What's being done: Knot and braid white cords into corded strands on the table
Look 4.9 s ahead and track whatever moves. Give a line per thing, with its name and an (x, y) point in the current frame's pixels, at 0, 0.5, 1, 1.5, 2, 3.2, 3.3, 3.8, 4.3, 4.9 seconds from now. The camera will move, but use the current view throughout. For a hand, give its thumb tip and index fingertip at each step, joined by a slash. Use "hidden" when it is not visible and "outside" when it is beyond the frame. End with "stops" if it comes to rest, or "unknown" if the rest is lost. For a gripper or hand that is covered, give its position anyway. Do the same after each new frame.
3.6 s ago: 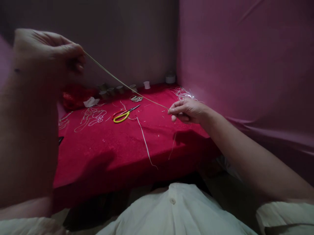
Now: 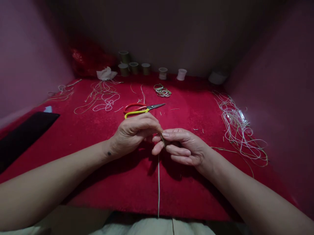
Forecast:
thin olive-tan cord: (214, 148) (215, 148) (214, 147) (213, 148) (211, 148) (221, 149) (223, 148) (161, 127) stops
right hand: (164, 136)/(156, 141) (163, 135)/(161, 137) (162, 140)/(161, 139) (164, 137)/(163, 135) (163, 132)/(166, 133) (168, 128)/(169, 132) (167, 129)/(168, 133) (161, 130)/(163, 135) stops

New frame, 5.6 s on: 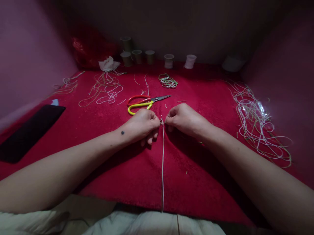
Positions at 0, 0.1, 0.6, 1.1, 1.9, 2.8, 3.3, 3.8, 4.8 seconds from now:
thin olive-tan cord: (164, 122) (164, 122) (165, 123) (167, 121) (176, 125) (206, 139) (262, 121) (259, 79) (264, 205)
left hand: (162, 126)/(159, 131) (162, 125)/(160, 130) (162, 121)/(162, 124) (164, 124)/(165, 121) (176, 125)/(173, 128) (149, 104)/(134, 113) unknown
right hand: (170, 123)/(169, 129) (169, 123)/(169, 128) (169, 123)/(169, 129) (169, 124)/(170, 129) (177, 125)/(176, 129) (220, 144)/(215, 145) (272, 134)/(270, 140) (272, 135)/(274, 144) unknown

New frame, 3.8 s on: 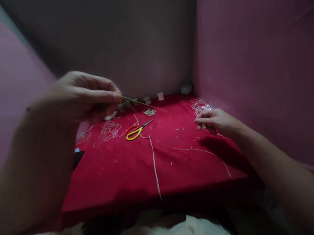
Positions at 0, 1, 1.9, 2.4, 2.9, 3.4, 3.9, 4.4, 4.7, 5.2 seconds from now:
thin olive-tan cord: (155, 108) (164, 142) (221, 159) (183, 153) (184, 156) (182, 154) (177, 151) stops
left hand: (122, 98)/(117, 104) (148, 119)/(145, 126) (217, 201)/(234, 195) (146, 141)/(147, 142) (147, 142)/(150, 142) (145, 142)/(146, 143) (149, 138)/(148, 142) stops
right hand: (194, 121)/(199, 125) (145, 121)/(148, 128) unknown

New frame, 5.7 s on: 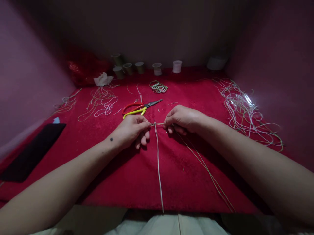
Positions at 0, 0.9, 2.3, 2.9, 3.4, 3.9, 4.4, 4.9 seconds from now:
thin olive-tan cord: (195, 154) (194, 155) (196, 157) (194, 153) (201, 160) (201, 159) (202, 162) (205, 166)
left hand: (153, 124)/(149, 130) (157, 123)/(154, 126) (156, 128)/(158, 129) (156, 127)/(157, 130) (153, 126)/(155, 132) (156, 127)/(157, 131) (156, 127)/(157, 131) (155, 126)/(154, 132)
right hand: (164, 126)/(169, 130) (160, 125)/(163, 130) (162, 127)/(165, 131) (168, 124)/(170, 129) (159, 125)/(156, 125) (165, 126)/(165, 126) (162, 125)/(161, 127) (158, 126)/(158, 126)

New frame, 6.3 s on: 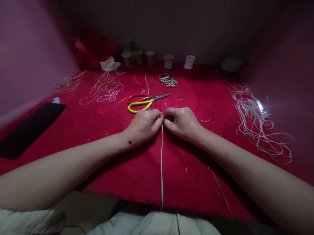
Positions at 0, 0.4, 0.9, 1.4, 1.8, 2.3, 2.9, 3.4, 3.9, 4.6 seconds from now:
thin olive-tan cord: (209, 167) (209, 169) (178, 153) (205, 120) (212, 117) (211, 116) (209, 112) (208, 113) (209, 114) (215, 113)
left hand: (160, 119)/(161, 126) (160, 120)/(161, 126) (161, 120)/(160, 126) (161, 120)/(161, 125) (161, 119)/(160, 124) (160, 120)/(163, 123) (154, 120)/(157, 122) (157, 125)/(160, 125) (165, 132)/(157, 130) (161, 130)/(156, 133)
right hand: (166, 119)/(165, 121) (167, 120)/(166, 122) (184, 127)/(190, 126) unknown

